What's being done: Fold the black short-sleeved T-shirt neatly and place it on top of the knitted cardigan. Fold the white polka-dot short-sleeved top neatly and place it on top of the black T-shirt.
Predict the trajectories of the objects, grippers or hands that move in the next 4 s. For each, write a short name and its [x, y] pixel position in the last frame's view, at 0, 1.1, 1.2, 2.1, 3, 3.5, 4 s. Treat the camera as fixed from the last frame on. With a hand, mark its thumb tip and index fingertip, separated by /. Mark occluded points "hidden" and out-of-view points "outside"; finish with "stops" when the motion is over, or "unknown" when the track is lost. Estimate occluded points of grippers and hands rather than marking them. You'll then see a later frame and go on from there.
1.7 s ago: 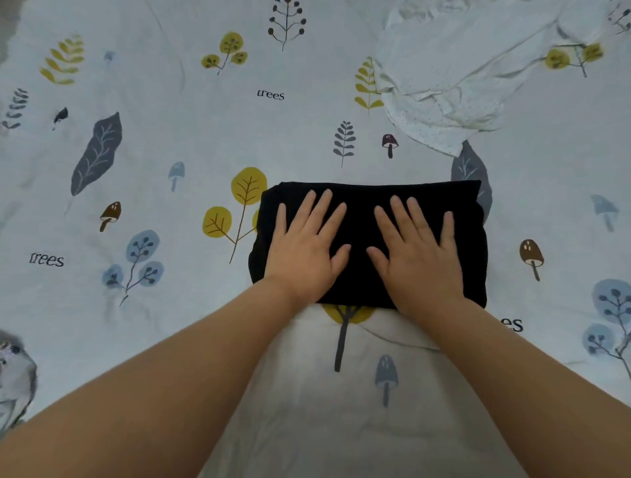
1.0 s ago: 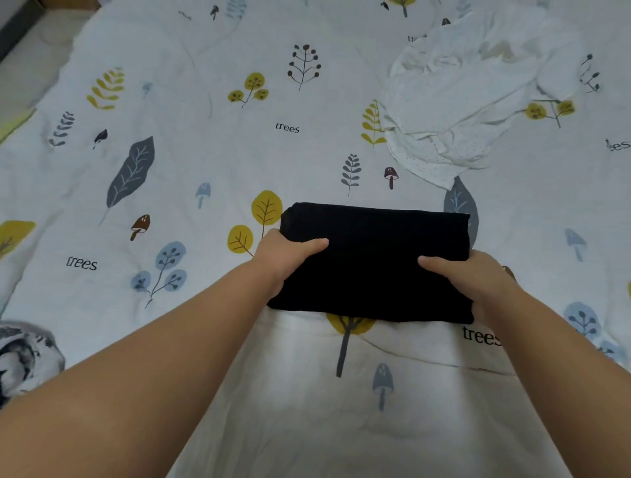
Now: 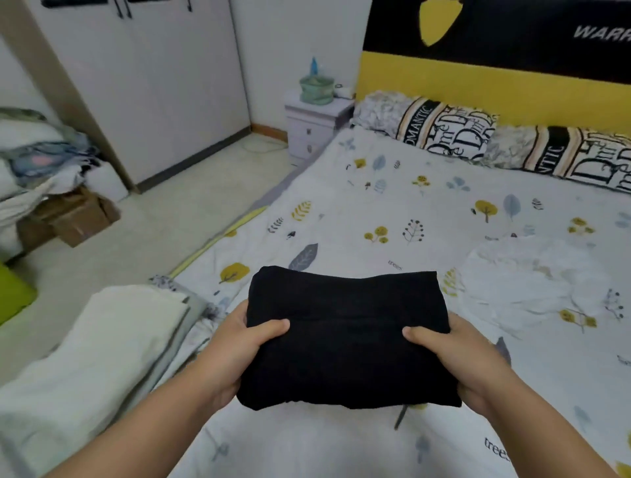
black short-sleeved T-shirt: [348, 338] [76, 350] [80, 361] [72, 356] [72, 356] hidden hidden
left hand: [288, 323]/[284, 300] [36, 384]/[23, 374] [44, 382]/[25, 389] [63, 328]/[67, 339] [355, 287]/[344, 296] [610, 361]/[588, 362] [525, 316]/[515, 321]
right hand: [403, 329]/[405, 312] [123, 299]/[132, 284] [136, 296]/[151, 262] [89, 324]/[107, 321] [425, 375]/[443, 379] outside outside/[629, 380]

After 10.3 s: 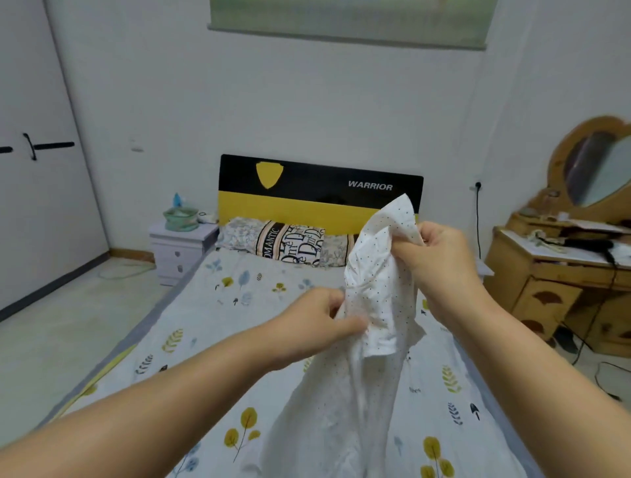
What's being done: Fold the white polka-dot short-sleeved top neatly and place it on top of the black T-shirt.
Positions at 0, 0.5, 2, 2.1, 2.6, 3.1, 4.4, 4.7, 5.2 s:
white polka-dot top: [350, 365] [324, 380] [389, 404] [393, 420] outside outside outside outside outside
left hand: [370, 320]/[365, 325] [358, 277]/[368, 286] [280, 278]/[277, 289] [273, 283]/[266, 299] [207, 310]/[200, 334] [74, 381]/[79, 385] [246, 407]/[238, 393] [233, 429]/[228, 430] [296, 411]/[301, 400]
right hand: [382, 233]/[391, 247] [365, 302]/[357, 244] [523, 285]/[536, 309] [524, 290]/[540, 315] [513, 360]/[529, 374] outside [359, 414]/[366, 411] [357, 442]/[369, 441] [378, 458]/[394, 454]

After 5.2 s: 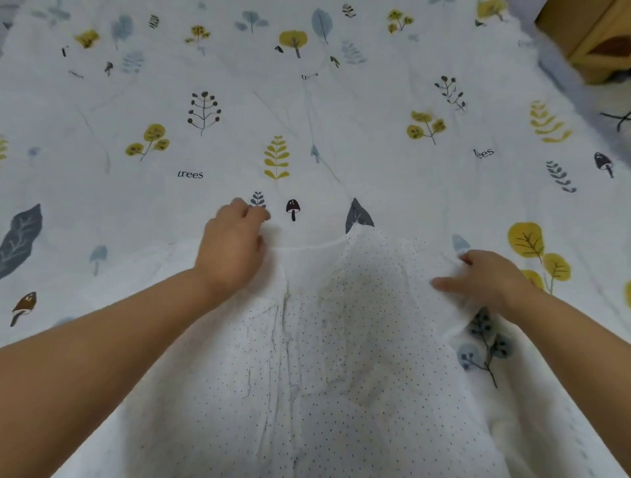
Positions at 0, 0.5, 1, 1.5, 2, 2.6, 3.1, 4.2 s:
white polka-dot top: [301, 365] [339, 364] [301, 356] [285, 370] [266, 363] [246, 371] [261, 375] [280, 475]
left hand: [253, 234]/[262, 212] [407, 220]/[393, 246] [361, 224]/[372, 195] [348, 253]/[343, 215] [125, 277]/[116, 261] [181, 310]/[172, 314] [185, 322]/[181, 280] outside
right hand: [429, 277]/[453, 263] [465, 278]/[470, 282] [401, 281]/[396, 256] [366, 287]/[376, 260] [223, 271]/[210, 250] [175, 273]/[193, 239] [200, 295]/[195, 258] outside

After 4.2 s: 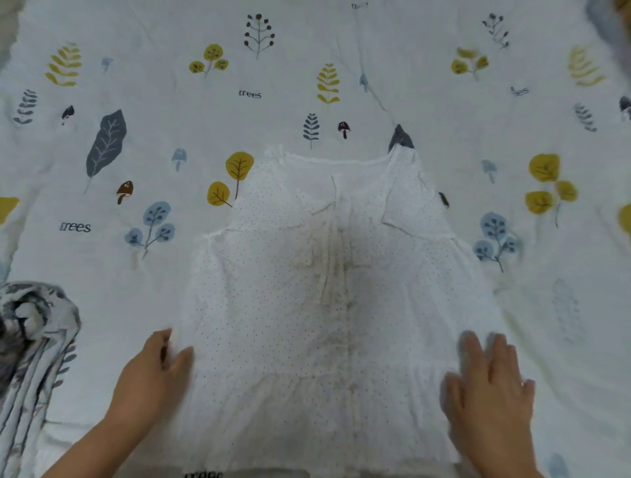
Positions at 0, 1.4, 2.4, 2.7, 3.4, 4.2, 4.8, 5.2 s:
white polka-dot top: [335, 315] [339, 329] [341, 325] [344, 314] [345, 216] [343, 213] [340, 207] [286, 196]
left hand: [188, 348]/[170, 330] [318, 300]/[309, 261] [281, 421]/[291, 410] [257, 438]/[284, 423] [290, 162]/[290, 167] [315, 188]/[306, 159] [278, 195]/[264, 151] [245, 152]/[273, 177]
right hand: [450, 386]/[470, 343] [375, 299]/[395, 257] [407, 441]/[394, 392] [422, 411]/[401, 413] [403, 167]/[397, 172] [375, 188]/[385, 158] [385, 204]/[389, 196] [252, 204]/[249, 177]

